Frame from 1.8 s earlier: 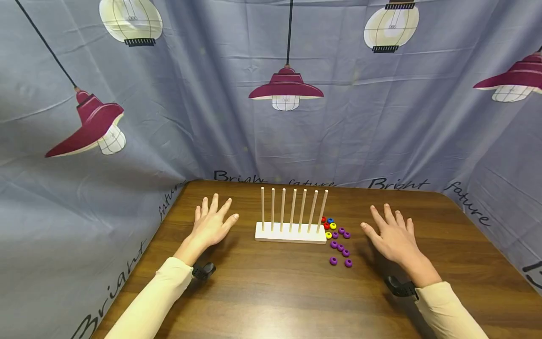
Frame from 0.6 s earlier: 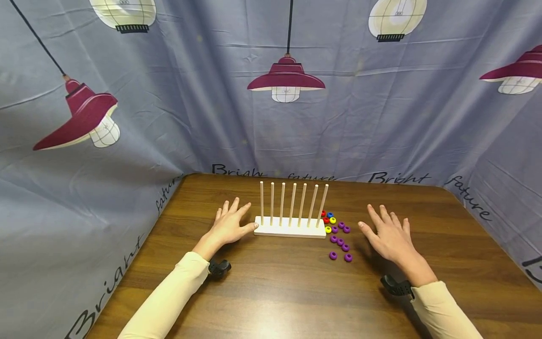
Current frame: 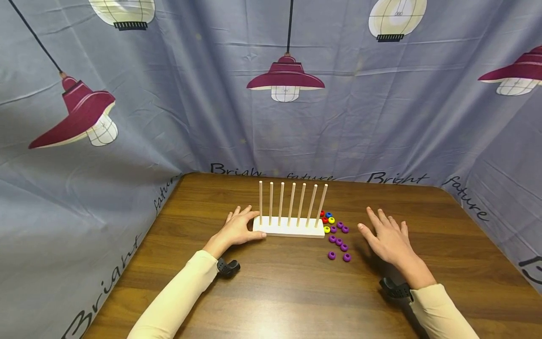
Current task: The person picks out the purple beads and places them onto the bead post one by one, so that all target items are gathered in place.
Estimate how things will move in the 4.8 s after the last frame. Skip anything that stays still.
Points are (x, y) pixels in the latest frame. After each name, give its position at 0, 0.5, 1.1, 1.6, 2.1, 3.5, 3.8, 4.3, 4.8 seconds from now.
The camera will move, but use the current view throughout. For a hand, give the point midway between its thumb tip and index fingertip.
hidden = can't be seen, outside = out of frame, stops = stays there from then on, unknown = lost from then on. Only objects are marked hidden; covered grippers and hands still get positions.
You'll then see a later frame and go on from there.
purple bead: (345, 230) (345, 230) (345, 230) (345, 230) (345, 230) (344, 228) (344, 228) (345, 228) (349, 219)

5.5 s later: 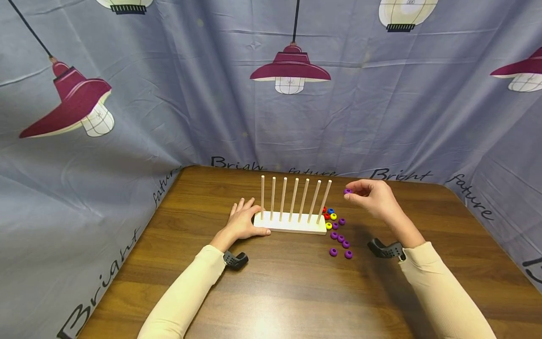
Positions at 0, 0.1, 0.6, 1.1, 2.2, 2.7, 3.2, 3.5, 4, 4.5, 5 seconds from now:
purple bead: (348, 192) (348, 188) (340, 176) (332, 177) (328, 184) (318, 222) stops
right hand: (352, 194) (352, 190) (343, 178) (336, 179) (334, 185) (335, 188) (337, 193) (343, 197) (348, 202) (350, 208) (349, 216)

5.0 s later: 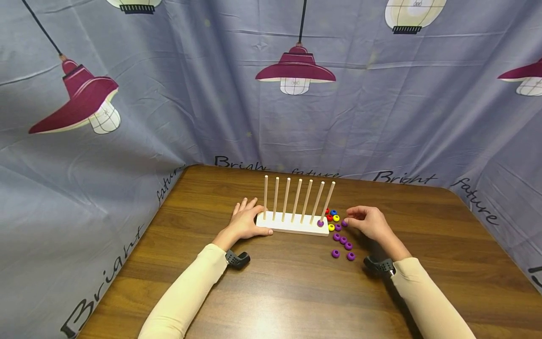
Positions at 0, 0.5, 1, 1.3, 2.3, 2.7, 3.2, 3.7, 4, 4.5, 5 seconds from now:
purple bead: (345, 223) (345, 223) (344, 223) (343, 223) (346, 222) (348, 217) (348, 205) (348, 192) (346, 184) (340, 178) (336, 179)
right hand: (352, 217) (351, 221) (350, 223) (349, 223) (350, 225) (353, 219) (352, 208) (352, 194) (349, 186) (343, 180) (339, 180)

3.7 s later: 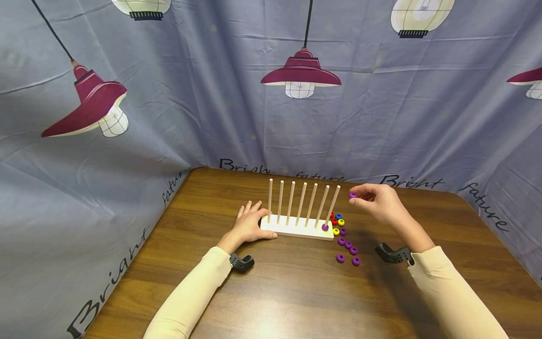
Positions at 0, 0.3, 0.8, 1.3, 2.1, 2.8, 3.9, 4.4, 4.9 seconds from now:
purple bead: (353, 196) (351, 188) (345, 182) (341, 182) (340, 184) (338, 188) (326, 223) stops
right hand: (357, 198) (355, 190) (348, 184) (345, 184) (344, 185) (343, 191) (346, 196) (353, 201) (353, 206)

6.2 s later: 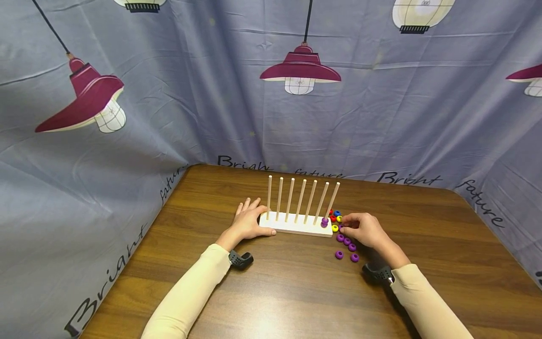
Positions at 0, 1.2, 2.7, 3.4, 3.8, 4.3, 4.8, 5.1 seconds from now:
purple bead: (342, 228) (342, 227) (347, 213) (346, 203) (346, 195) (346, 184) (342, 179) (340, 179)
right hand: (347, 227) (346, 229) (351, 215) (350, 205) (350, 196) (349, 186) (345, 182) (343, 181)

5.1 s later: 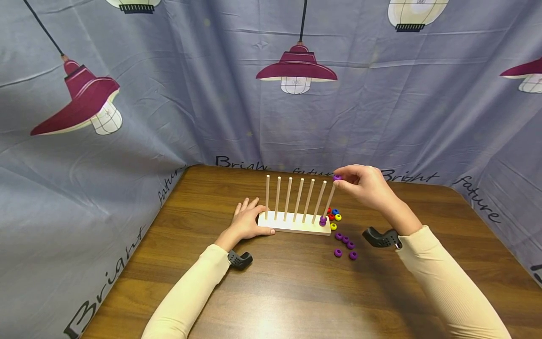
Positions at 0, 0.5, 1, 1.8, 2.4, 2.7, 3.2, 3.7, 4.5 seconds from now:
purple bead: (337, 178) (336, 181) (335, 183) (324, 216) stops
right hand: (340, 180) (339, 183) (339, 184) (342, 186) (352, 198) (354, 211) (350, 223) (351, 227) (345, 233)

